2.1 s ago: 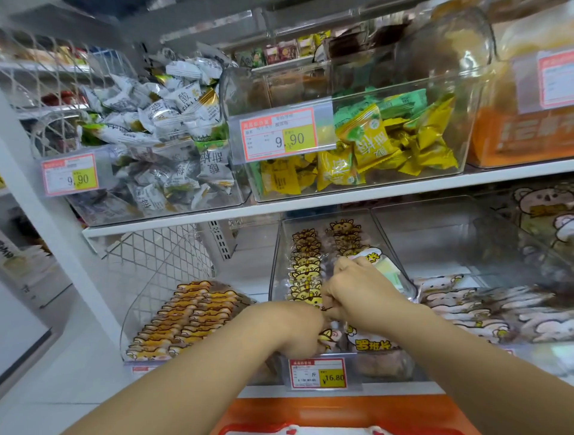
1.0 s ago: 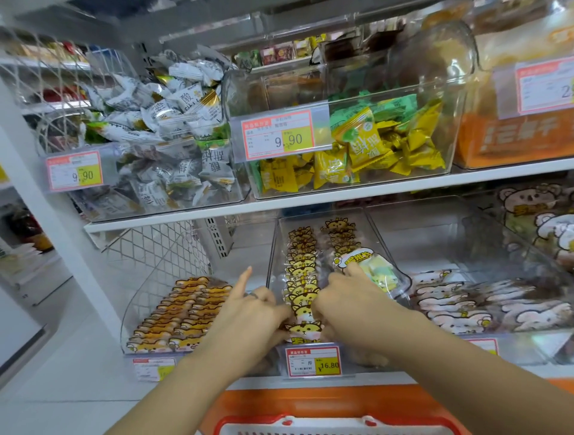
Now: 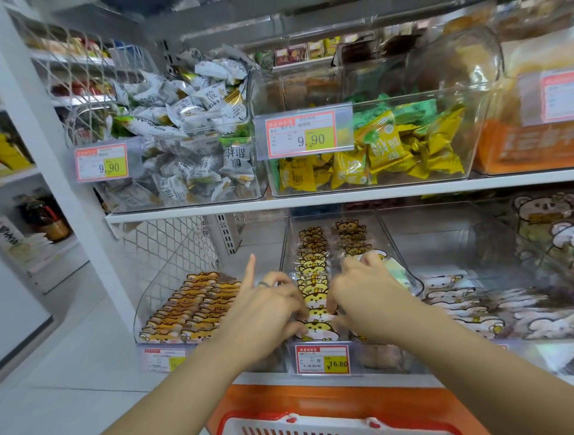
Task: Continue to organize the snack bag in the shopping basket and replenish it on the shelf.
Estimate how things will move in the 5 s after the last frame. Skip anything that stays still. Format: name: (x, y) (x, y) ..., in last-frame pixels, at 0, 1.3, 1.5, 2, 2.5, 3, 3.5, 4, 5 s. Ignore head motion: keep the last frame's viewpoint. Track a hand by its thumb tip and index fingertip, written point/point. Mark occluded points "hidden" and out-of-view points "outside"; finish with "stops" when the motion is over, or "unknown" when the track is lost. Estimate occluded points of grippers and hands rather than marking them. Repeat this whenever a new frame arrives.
pastel marshmallow bag with yellow cartoon top: (395, 271) (431, 264) (445, 268) (421, 275) (394, 297) (373, 301) (366, 315) (377, 325) (383, 337)
left hand: (313, 329)/(307, 315) (385, 332)/(374, 309) (383, 335)/(370, 311) (380, 312)/(361, 296) (359, 309)/(344, 266) (351, 299)/(344, 290) (351, 313)/(337, 296) (365, 308)/(356, 292) (371, 325)/(366, 302)
right hand: (328, 315)/(333, 308) (422, 269)/(429, 268) (434, 268)/(445, 274) (418, 298)/(422, 281) (397, 317)/(418, 300) (378, 319)/(403, 304) (369, 325)/(385, 310) (370, 304)/(372, 286) (393, 312)/(391, 309)

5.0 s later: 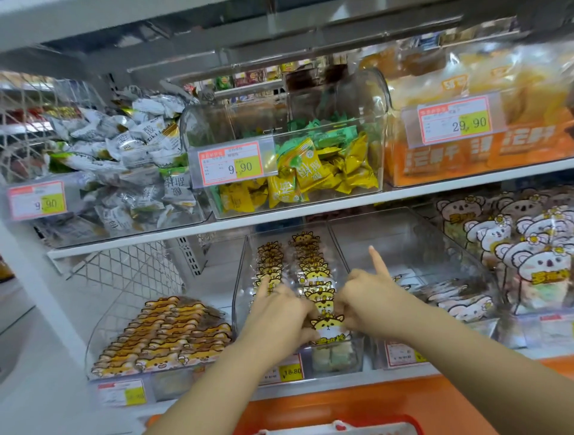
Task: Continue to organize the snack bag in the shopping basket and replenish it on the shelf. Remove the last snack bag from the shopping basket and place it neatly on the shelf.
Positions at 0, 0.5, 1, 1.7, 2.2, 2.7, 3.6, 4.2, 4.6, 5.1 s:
left hand: (322, 331)/(318, 309) (316, 333)/(314, 321) (312, 321)/(293, 278) (291, 331)/(291, 298) (282, 330)/(287, 293) outside outside outside outside outside
right hand: (341, 315)/(341, 313) (357, 316)/(355, 323) (326, 349)/(317, 300) (312, 370)/(302, 322) (319, 346)/(299, 299) outside outside outside outside outside

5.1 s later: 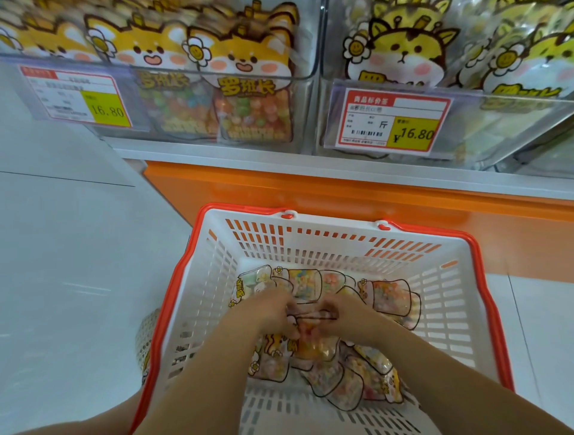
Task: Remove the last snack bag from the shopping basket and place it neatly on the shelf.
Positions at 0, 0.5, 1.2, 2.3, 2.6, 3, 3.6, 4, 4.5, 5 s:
bunch of orange fox candy bags: (310, 334) (295, 299) (274, 319) (298, 223) (223, 163) outside outside outside outside outside
left hand: (302, 333)/(299, 313) (300, 296)/(294, 291) (281, 321)/(271, 317) (264, 201)/(309, 232) (236, 121)/(233, 109) (119, 91)/outside outside outside outside outside/(211, 2)
right hand: (306, 333)/(315, 321) (316, 300)/(314, 317) (365, 361)/(376, 352) (326, 227)/(343, 189) (242, 138)/(255, 148) unknown

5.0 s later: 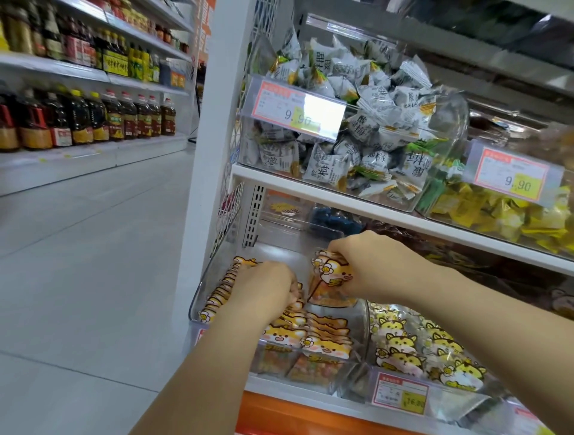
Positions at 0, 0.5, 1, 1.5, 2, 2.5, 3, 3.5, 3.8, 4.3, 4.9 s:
bunch of orange fox candy bags: (331, 278) (330, 283) (324, 288) (328, 295) (339, 302) (340, 266) (339, 273) (338, 270) (337, 270) (337, 271) (332, 276)
left hand: (289, 289)/(291, 294) (291, 290)/(294, 292) (291, 289)/(291, 291) (294, 294)/(293, 299) (301, 296)/(297, 300) (301, 301)/(298, 304) (346, 306)/(349, 291) (326, 308)/(331, 300) (316, 299)/(314, 305) (312, 299)/(313, 303) (295, 289)/(297, 293)
right hand: (338, 289)/(330, 267) (343, 283)/(328, 267) (337, 293)/(329, 273) (332, 319)/(327, 284) (335, 289)/(351, 303) (354, 255)/(333, 231) (347, 262)/(332, 241) (350, 255)/(332, 236) (357, 257)/(330, 236) (352, 252)/(328, 236) (349, 257)/(317, 239)

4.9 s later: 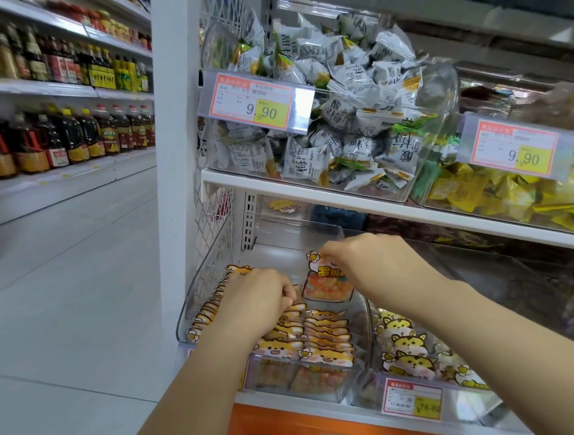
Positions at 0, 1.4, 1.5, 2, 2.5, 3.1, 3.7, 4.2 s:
bunch of orange fox candy bags: (327, 278) (317, 293) (320, 303) (321, 312) stops
left hand: (291, 293)/(294, 297) (288, 294)/(291, 298) (289, 295)/(290, 297) (287, 297)/(290, 299) (314, 304)/(319, 293) outside outside outside
right hand: (344, 255)/(309, 239) (335, 282)/(308, 273) (337, 288)/(314, 287) (339, 296)/(325, 299) (363, 333)/(350, 332) outside outside outside

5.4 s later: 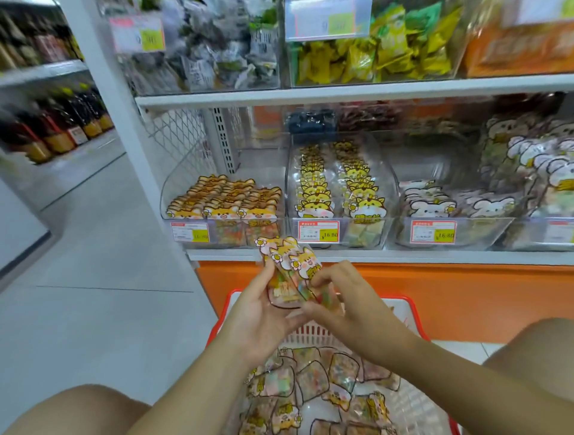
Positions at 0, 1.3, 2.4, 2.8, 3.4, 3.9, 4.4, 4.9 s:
bunch of orange fox candy bags: (291, 274) (327, 268) (255, 200) (247, 154) (249, 159) (249, 159) (252, 164) (250, 164)
left hand: (273, 260)/(306, 264) (322, 276)/(308, 250) (253, 225)/(247, 177) (211, 197)/(216, 182) (244, 185)/(256, 186) (240, 182)/(247, 185) (238, 183)/(242, 191) (238, 184)/(241, 193)
right hand: (302, 308)/(308, 292) (329, 256)/(357, 283) (262, 223)/(250, 193) (251, 166)/(250, 147) (252, 162)/(249, 150) (252, 160)/(249, 149) (256, 169)/(257, 157) (252, 168)/(257, 158)

